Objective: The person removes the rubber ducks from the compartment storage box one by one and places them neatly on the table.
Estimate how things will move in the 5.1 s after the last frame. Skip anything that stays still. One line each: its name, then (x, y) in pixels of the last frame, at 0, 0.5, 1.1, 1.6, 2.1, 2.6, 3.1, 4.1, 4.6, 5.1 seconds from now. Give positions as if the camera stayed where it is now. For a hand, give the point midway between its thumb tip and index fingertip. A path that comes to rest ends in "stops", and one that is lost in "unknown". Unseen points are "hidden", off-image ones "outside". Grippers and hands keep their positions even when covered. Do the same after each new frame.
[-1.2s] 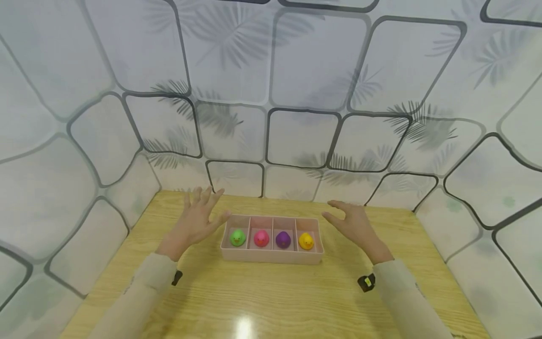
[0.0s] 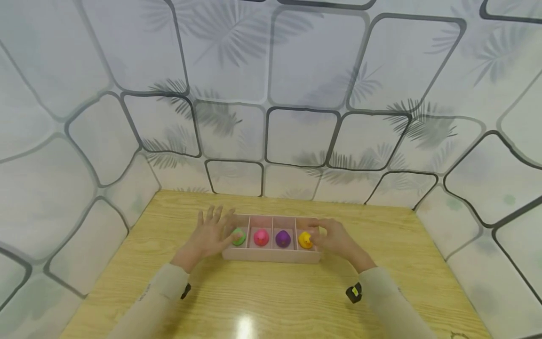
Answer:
yellow rubber duck: (306, 240) (306, 240) (306, 240) (305, 240) (306, 239) (306, 238) (308, 231) (322, 223) (333, 227) (340, 232)
right hand: (308, 229) (305, 235) (305, 237) (306, 242) (303, 240) (301, 239) (304, 231) (318, 223) (331, 225) (340, 230)

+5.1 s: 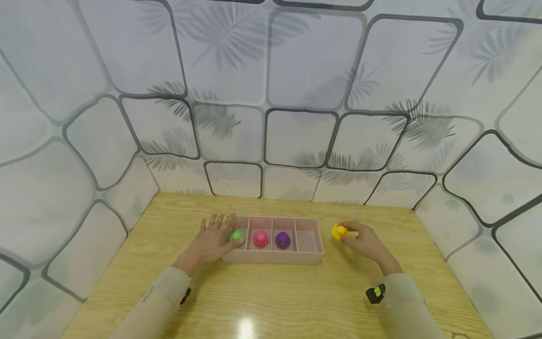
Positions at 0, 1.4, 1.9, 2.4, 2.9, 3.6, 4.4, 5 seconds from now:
right hand: (339, 230) (340, 238) (341, 239) (339, 236) (325, 222) (301, 226) (286, 233) (282, 236)

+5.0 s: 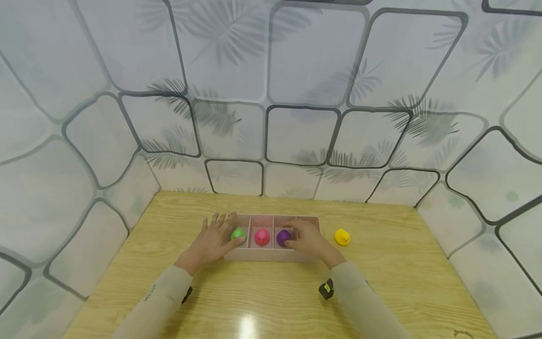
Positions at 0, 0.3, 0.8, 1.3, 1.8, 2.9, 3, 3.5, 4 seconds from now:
purple rubber duck: (284, 237) (284, 237) (284, 237) (283, 238) (286, 235) (298, 223) (300, 223) (311, 222) (323, 222)
right hand: (283, 234) (281, 236) (281, 237) (281, 239) (282, 236) (293, 224) (296, 224) (308, 223) (321, 221)

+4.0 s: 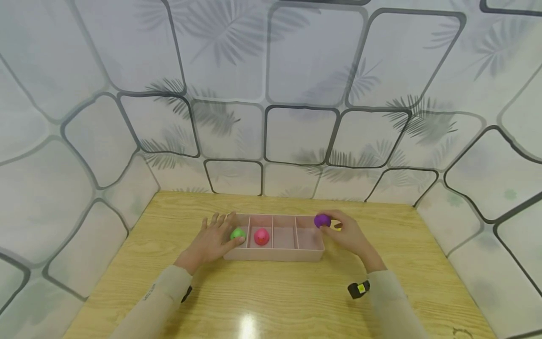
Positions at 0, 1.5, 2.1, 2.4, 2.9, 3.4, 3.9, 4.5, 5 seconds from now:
purple rubber duck: (323, 221) (356, 226) (362, 230) (362, 231) (361, 233) (358, 235) stops
right hand: (320, 220) (353, 225) (360, 229) (361, 231) (360, 233) (357, 234) (357, 235) (357, 236) (348, 222)

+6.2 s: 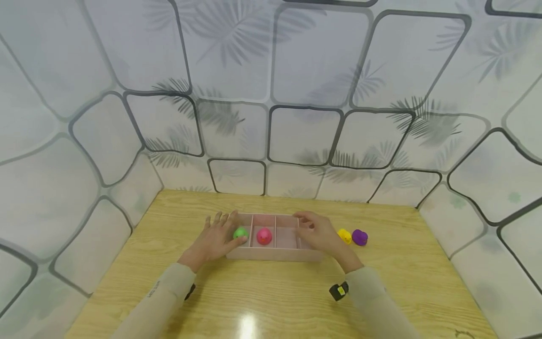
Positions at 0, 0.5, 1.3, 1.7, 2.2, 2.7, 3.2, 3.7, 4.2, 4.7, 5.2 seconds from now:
pink rubber duck: (264, 236) (264, 236) (264, 236) (264, 236) (264, 236) (265, 235) (263, 234) (264, 234) (265, 231) (267, 227) (274, 222)
right hand: (294, 223) (278, 226) (267, 229) (264, 234) (262, 234) (262, 233) (260, 233) (259, 234) (258, 229) (263, 230) (270, 224)

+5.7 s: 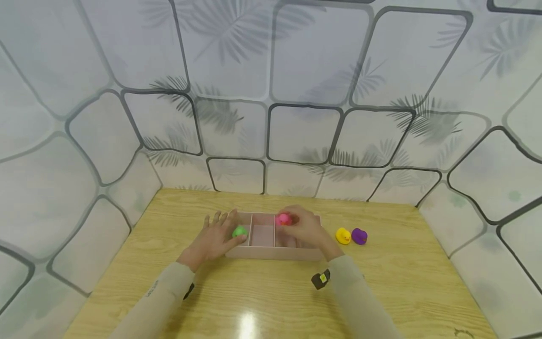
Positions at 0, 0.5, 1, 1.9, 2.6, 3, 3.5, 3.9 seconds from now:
pink rubber duck: (284, 219) (296, 219) (311, 218) (335, 218) (354, 220) (367, 222) (376, 225) (380, 228)
right hand: (279, 222) (294, 220) (308, 219) (332, 217) (351, 219) (364, 221) (373, 224) (377, 227)

